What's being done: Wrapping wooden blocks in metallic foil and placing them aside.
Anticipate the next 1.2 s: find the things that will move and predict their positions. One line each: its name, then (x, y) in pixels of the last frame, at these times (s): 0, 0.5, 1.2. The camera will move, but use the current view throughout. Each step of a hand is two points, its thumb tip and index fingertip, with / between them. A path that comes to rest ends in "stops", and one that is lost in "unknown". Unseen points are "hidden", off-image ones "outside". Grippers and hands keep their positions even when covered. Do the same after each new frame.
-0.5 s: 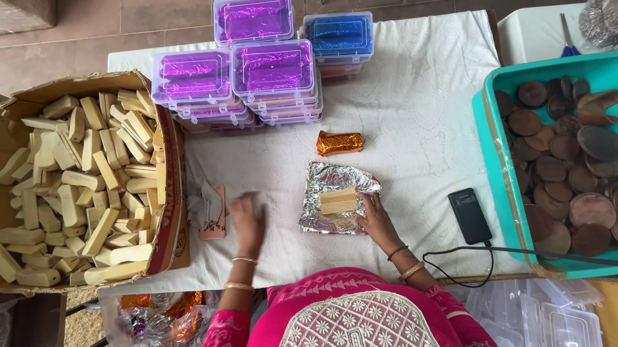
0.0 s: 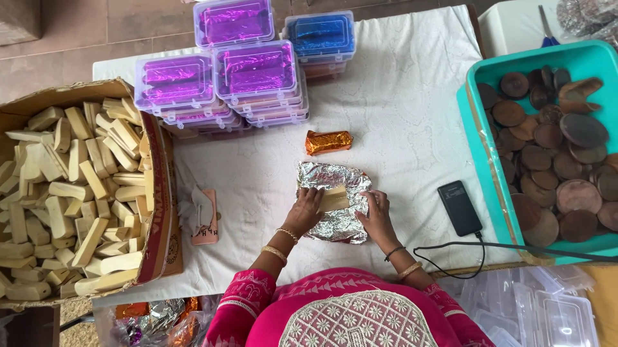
left hand: (323, 215)/(322, 189) (323, 211)/(328, 193) (313, 179)/(298, 161)
right hand: (355, 214)/(360, 193) (353, 203)/(354, 187) (340, 214)/(337, 194)

